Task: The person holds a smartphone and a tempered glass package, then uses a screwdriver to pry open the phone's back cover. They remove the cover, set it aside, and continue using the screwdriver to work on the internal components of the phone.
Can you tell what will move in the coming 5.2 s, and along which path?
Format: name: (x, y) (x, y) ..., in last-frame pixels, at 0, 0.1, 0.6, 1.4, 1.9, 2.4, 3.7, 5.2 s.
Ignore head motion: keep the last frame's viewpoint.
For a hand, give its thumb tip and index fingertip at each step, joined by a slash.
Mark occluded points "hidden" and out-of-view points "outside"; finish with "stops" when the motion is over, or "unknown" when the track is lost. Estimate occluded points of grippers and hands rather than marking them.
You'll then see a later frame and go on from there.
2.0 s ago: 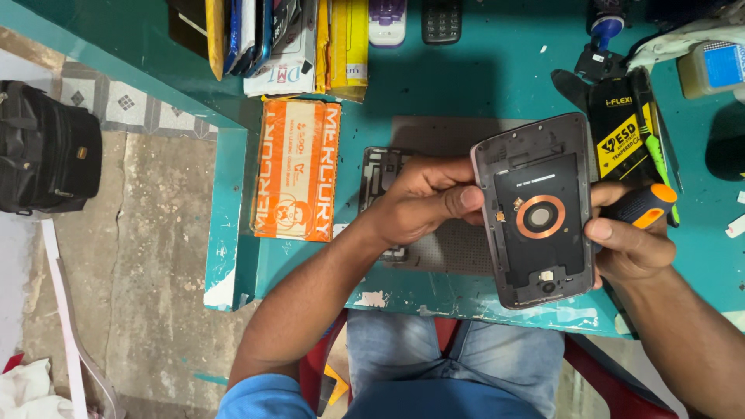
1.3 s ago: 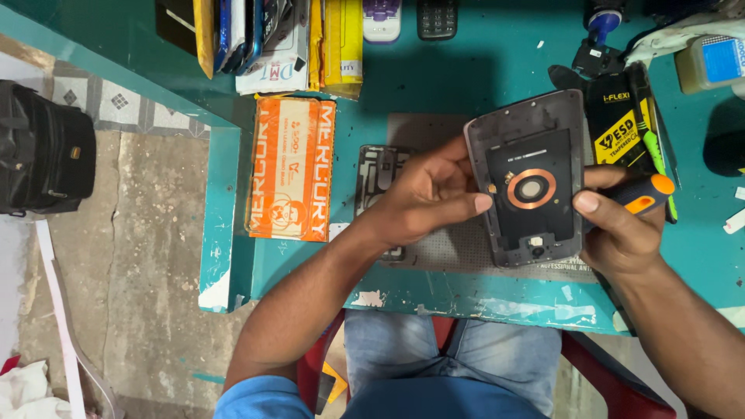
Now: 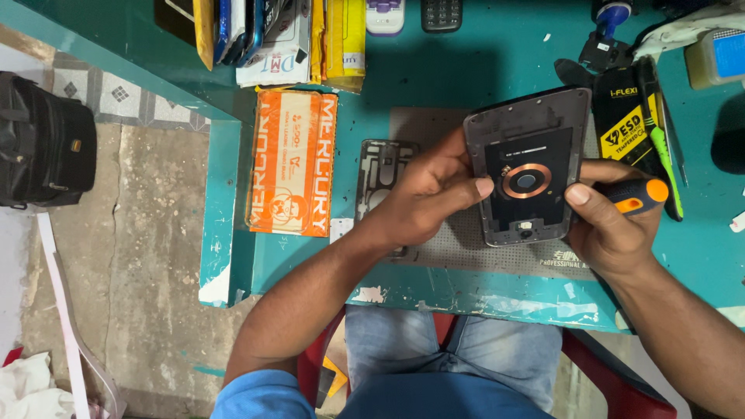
smartphone with copper ring on its back: (527, 171) (528, 171) (525, 168) (530, 160) (528, 159) (530, 157) (542, 159) (527, 164)
black and orange screwdriver: (630, 197) (630, 195) (633, 201) (637, 210) (630, 205) (632, 196) (659, 176) (635, 213)
left hand: (487, 185)/(503, 134) (485, 186)/(503, 136) (484, 184)/(499, 135) (490, 169)/(481, 85) (492, 167)/(476, 93) (493, 163)/(473, 90) (496, 171)/(482, 93) (492, 172)/(484, 96)
right hand: (577, 193)/(565, 183) (578, 192)/(568, 184) (577, 187)/(571, 178) (581, 180)/(584, 165) (575, 177)/(578, 163) (578, 174)/(579, 160) (600, 178)/(588, 167) (574, 186)/(580, 168)

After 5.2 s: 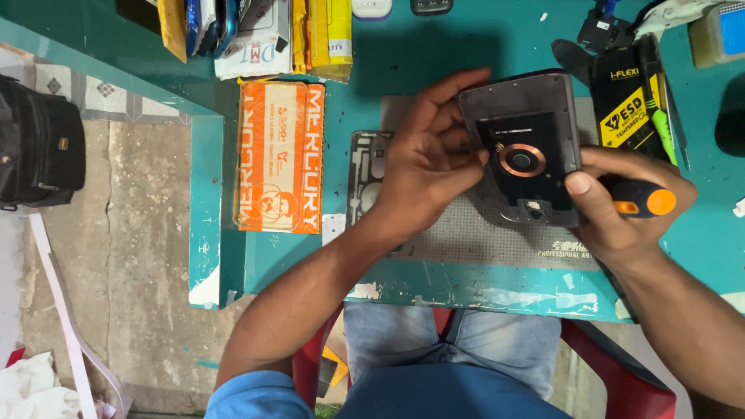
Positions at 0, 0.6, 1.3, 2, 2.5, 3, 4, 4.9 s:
smartphone with copper ring on its back: (523, 151) (520, 147) (517, 112) (530, 153) (504, 159) (503, 184) (503, 194) (497, 196)
black and orange screwdriver: (637, 200) (631, 195) (611, 151) (648, 134) (619, 139) (575, 150) (552, 160) (536, 167)
left hand: (486, 162)/(475, 80) (487, 158)/(474, 77) (488, 145)/(502, 121) (490, 161)/(500, 126) (502, 146)/(495, 139) (511, 173)/(496, 160) (512, 170)/(504, 160) (533, 116)/(526, 108)
right hand: (573, 174)/(579, 153) (573, 169)/(575, 153) (554, 143)/(546, 121) (587, 122)/(584, 107) (561, 132)/(566, 129) (542, 138)/(557, 120) (522, 164)/(546, 139) (509, 181)/(525, 152)

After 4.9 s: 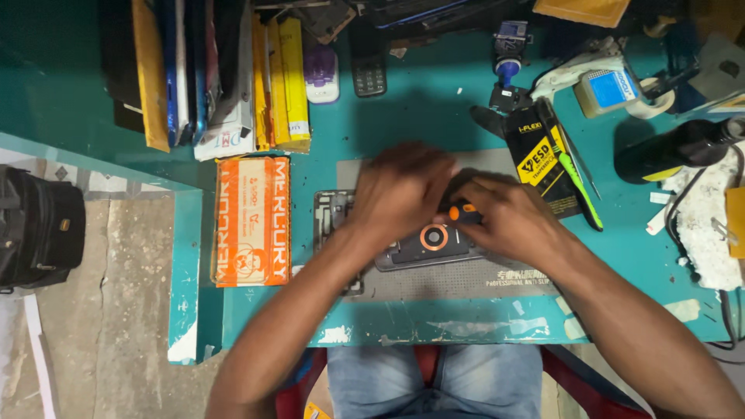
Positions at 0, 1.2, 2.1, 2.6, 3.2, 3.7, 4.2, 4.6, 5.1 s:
smartphone with copper ring on its back: (434, 239) (435, 239) (433, 246) (439, 231) (515, 65) (491, 60) (491, 60) hidden hidden
black and orange screwdriver: (463, 212) (458, 219) (468, 215) (505, 194) (596, 97) (575, 131) (500, 173) (517, 167) (510, 176)
small black phone with open battery compartment: hidden hidden (415, 104) (367, 131) (383, 168) (401, 196) (408, 209) (422, 212) (432, 246)
yellow Meetoo package: (582, 9) (573, 10) (482, 125) (482, 125) (482, 125) (482, 125) (481, 116) (512, 96) (510, 121)
left hand: (448, 172)/(443, 166) (471, 26)/(475, 10) (360, 90)/(362, 64) (313, 131)/(308, 105) (336, 147)/(343, 130) (365, 163)/(374, 151) (380, 176)/(387, 162) (392, 188)/(399, 173) (397, 261)/(404, 224)
right hand: (443, 226)/(452, 201) (451, 234)/(456, 206) (443, 237)/(451, 206) (472, 216)/(479, 196) (548, 100)/(562, 67) (534, 146)/(559, 124) (477, 184)/(486, 158) (498, 179)/(510, 148) (507, 182)/(492, 163)

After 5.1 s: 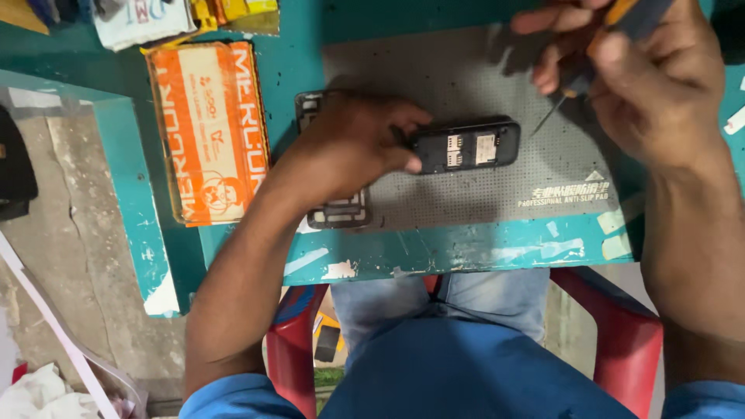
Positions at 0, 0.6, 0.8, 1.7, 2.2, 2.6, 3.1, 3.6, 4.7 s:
black and orange screwdriver: (613, 35) (544, 112) (552, 114) (541, 151) (542, 159) (529, 162) (505, 161) (499, 160) (482, 177)
left hand: (416, 171)/(423, 120) (422, 180)/(440, 125) (424, 175)/(441, 116) (420, 177)/(440, 125) (419, 177)/(436, 130) (419, 177)/(436, 131) (425, 184)/(445, 126) (423, 186)/(444, 132) (424, 188)/(447, 133)
right hand: (607, 46)/(583, 14) (494, 144)/(514, 105) (502, 151)/(506, 140) (582, 139)/(512, 156) (589, 138)/(509, 150) (564, 155)/(513, 154) (486, 186)/(504, 146) (480, 185)/(515, 136) (471, 184)/(483, 172)

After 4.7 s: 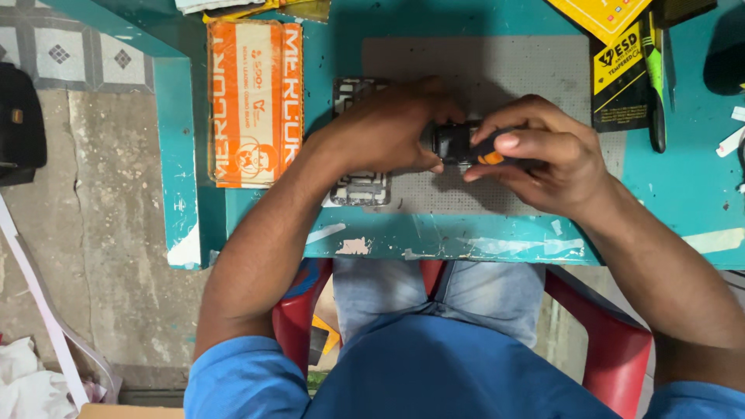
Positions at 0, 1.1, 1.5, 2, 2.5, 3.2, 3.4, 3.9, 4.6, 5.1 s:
black and orange screwdriver: (494, 151) (495, 124) (489, 141) (485, 128) (468, 155) (466, 173) (485, 172) (472, 153) (467, 157) (481, 155)
left hand: (434, 172)/(459, 122) (433, 171)/(456, 123) (444, 165)/(457, 137) (444, 153)/(462, 145) (452, 170)/(470, 138) (448, 175)/(462, 151) (447, 172)/(458, 149) (449, 172)/(472, 141) (449, 170)/(456, 146) (452, 168)/(460, 148)
right hand: (480, 164)/(498, 138) (476, 158)/(509, 96) (467, 164)/(494, 125) (491, 141)/(498, 115) (495, 164)/(477, 151) (492, 181)/(468, 182) (473, 190)/(477, 169) (483, 168)/(467, 163) (472, 173)/(473, 156) (482, 187)/(479, 174)

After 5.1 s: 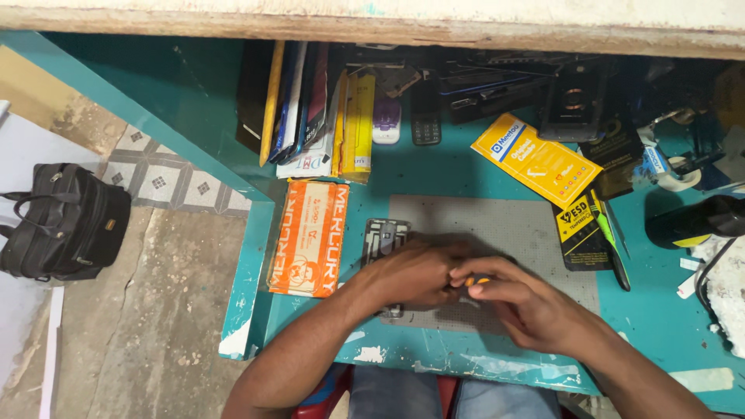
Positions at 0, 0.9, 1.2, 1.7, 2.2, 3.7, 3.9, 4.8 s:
black and orange screwdriver: (476, 282) (509, 279) (544, 250) (499, 262) (489, 275) (482, 284) (486, 282) (478, 274)
small black phone with open battery compartment: hidden (476, 270) (474, 279) (474, 279) (467, 285) stops
grey patterned phone back cover: (385, 256) (385, 256) (385, 256) (383, 288) (384, 271) stops
left hand: (456, 296)/(462, 281) (460, 291)/(464, 278) (446, 271)/(455, 267) (422, 258)/(439, 252) (442, 277)/(461, 267) (444, 275)/(457, 262) (437, 269)/(464, 257) (443, 281)/(460, 272)
right hand: (480, 310)/(474, 290) (495, 295)/(526, 268) (516, 276)/(577, 236) (481, 286)/(513, 248) (477, 295)/(502, 256) (477, 299)/(482, 275) (476, 304)/(479, 280) (476, 297)/(478, 267)

